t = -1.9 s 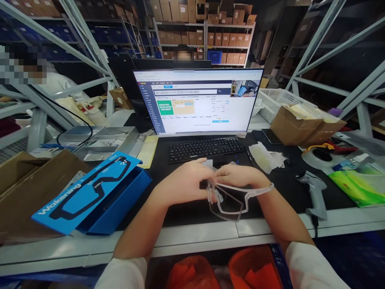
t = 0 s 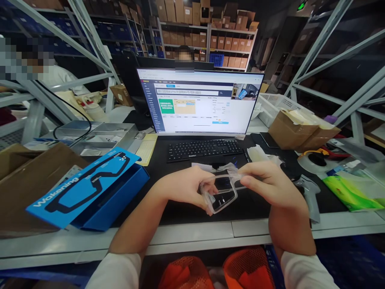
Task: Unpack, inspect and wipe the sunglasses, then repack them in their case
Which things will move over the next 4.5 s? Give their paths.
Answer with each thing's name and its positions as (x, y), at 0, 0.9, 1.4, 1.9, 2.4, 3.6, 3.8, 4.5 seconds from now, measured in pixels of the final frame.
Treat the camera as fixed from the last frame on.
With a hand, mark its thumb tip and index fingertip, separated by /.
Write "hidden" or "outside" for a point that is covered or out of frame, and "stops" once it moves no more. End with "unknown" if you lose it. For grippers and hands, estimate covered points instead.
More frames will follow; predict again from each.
clear-framed glasses: (220, 193) (223, 167) (157, 125) (165, 129) (169, 128) (202, 145) (205, 152) (197, 140)
white tissue sheet: (203, 168) (203, 168) (203, 168) (202, 172) (200, 174) (218, 149) (220, 158) (203, 150)
left hand: (212, 215)/(207, 196) (212, 161)/(213, 151) (163, 124)/(165, 122) (167, 125)/(169, 121) (171, 126)/(172, 122) (197, 138)/(206, 140) (204, 147)/(213, 149) (195, 136)/(201, 138)
right hand: (239, 178)/(238, 184) (241, 170)/(236, 172) (244, 145)/(239, 146) (211, 174)/(210, 171) (203, 173)/(205, 171) (224, 145)/(225, 147) (219, 149)/(221, 151) (213, 154)/(212, 159)

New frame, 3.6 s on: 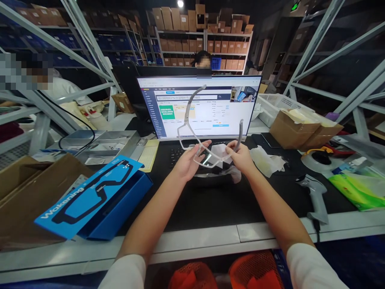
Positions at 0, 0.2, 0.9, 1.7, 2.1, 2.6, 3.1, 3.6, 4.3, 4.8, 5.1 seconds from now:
clear-framed glasses: (203, 149) (207, 157) (198, 144) (184, 140) (177, 135) (175, 135) (185, 138) (189, 141) (192, 147) (208, 171) (212, 172)
white tissue sheet: (220, 153) (223, 162) (204, 154) (186, 147) (182, 145) (179, 144) (186, 146) (185, 146) (200, 159) (210, 169) (213, 174)
white tissue sheet: (233, 173) hidden hidden (205, 180) (203, 176) (220, 168) (234, 154) (246, 152) (223, 165) (223, 163) (230, 160)
dark sunglasses visor lens: (214, 178) (214, 178) (214, 178) (214, 178) (214, 178) (206, 191) (212, 187) stops
left hand: (199, 143)/(207, 145) (206, 151)/(215, 153) (196, 141)/(202, 142) (182, 136)/(186, 134) (175, 133)/(179, 132) (172, 132)/(176, 131) (183, 135)/(184, 134) (185, 138)/(185, 134) (188, 142)/(198, 143) (205, 165)/(213, 162) (211, 170)/(218, 165)
right hand: (225, 149)/(227, 150) (221, 153)/(223, 155) (215, 157)/(214, 162) (204, 182)/(204, 180) (206, 177)/(206, 179) (217, 162)/(220, 159) (230, 143)/(230, 151) (246, 138)/(245, 141) (217, 158)/(213, 155) (219, 156)/(215, 164) (216, 156)/(217, 165)

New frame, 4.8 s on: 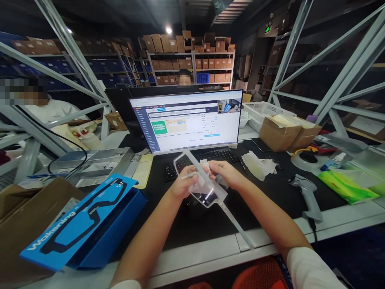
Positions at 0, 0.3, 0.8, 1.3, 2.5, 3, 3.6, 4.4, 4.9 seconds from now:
clear-framed glasses: (200, 181) (204, 181) (185, 155) (188, 157) (196, 167) (201, 158) (211, 166) (205, 162) (184, 163)
white tissue sheet: (201, 178) (204, 183) (182, 165) (173, 155) (181, 161) (199, 172) (201, 168) stops
white tissue sheet: (213, 172) (220, 168) (231, 162) (236, 155) (233, 158) (221, 172) (222, 173) (220, 176) hidden
left hand: (196, 175)/(205, 171) (202, 180)/(209, 174) (180, 156)/(182, 150) (181, 157)/(178, 149) (190, 163)/(190, 153) (195, 159)/(195, 153) (209, 169)/(207, 161) (205, 164)/(202, 159) (186, 160)/(195, 154)
right hand: (209, 165)/(207, 173) (207, 166)/(208, 174) (227, 147)/(227, 152) (234, 152)/(235, 155) (232, 156)/(231, 161) (218, 157)/(220, 163) (218, 169)/(222, 175) (214, 162)/(210, 164) (208, 173)/(206, 170)

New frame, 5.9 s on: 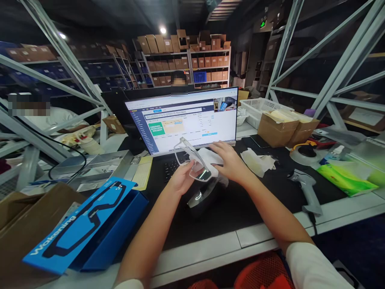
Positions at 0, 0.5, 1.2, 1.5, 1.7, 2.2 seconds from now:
clear-framed glasses: (196, 162) (195, 166) (211, 183) (203, 173) (209, 173) (208, 175)
white tissue sheet: (209, 158) (213, 162) (209, 191) (215, 161) (211, 165) (213, 171)
left hand: (195, 159)/(199, 158) (196, 161)/(203, 159) (214, 191)/(216, 186) (205, 175)/(205, 165) (209, 172)/(212, 166) (209, 174)/(212, 167)
right hand: (214, 162)/(209, 149) (212, 156)/(214, 164) (217, 171)/(216, 175) (221, 152)/(227, 158) (213, 161)/(220, 165) (212, 167)/(217, 170)

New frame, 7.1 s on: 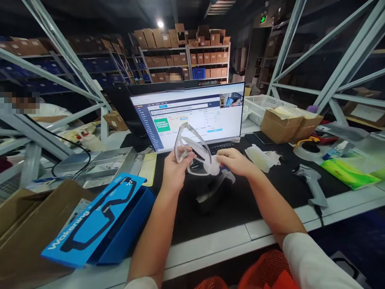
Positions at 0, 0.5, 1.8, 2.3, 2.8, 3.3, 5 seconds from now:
clear-framed glasses: (193, 150) (172, 145) (199, 167) (199, 168) (197, 170) (198, 174) (202, 175)
white tissue sheet: (194, 146) (177, 143) (204, 165) (204, 166) (203, 169) (203, 175) (207, 175)
white tissue sheet: (213, 165) (201, 163) (215, 164) (215, 168) (214, 165) (214, 168) (220, 169)
left hand: (193, 152)/(190, 150) (170, 143)/(177, 144) (200, 163)/(203, 162) (198, 165)/(201, 163) (198, 168)/(201, 164) (199, 171)/(201, 168) (201, 172)/(202, 169)
right hand: (217, 156)/(222, 164) (214, 156)/(213, 159) (218, 157)/(211, 152) (219, 165)/(213, 166) (217, 159)/(213, 154) (222, 161)/(220, 160) (255, 143)/(259, 144)

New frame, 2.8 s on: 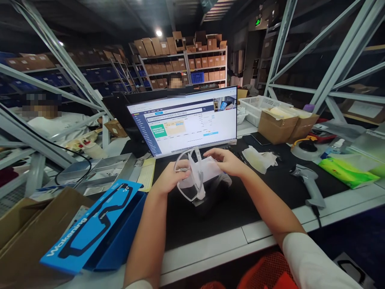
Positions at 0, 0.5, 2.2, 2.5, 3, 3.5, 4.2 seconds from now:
clear-framed glasses: (190, 175) (190, 179) (195, 180) (195, 176) (197, 176) stops
white tissue sheet: (206, 169) (206, 173) (213, 173) (211, 170) (215, 172) stops
white wrapping paper sheet: (259, 159) (259, 159) (259, 163) (261, 155) (248, 146) (269, 171) (269, 170)
right hand: (209, 164)/(206, 158) (214, 165)/(213, 164) (251, 145)/(256, 146) (259, 139)/(259, 144) (260, 134)/(261, 140) (259, 154)/(259, 155) (249, 165)/(251, 163)

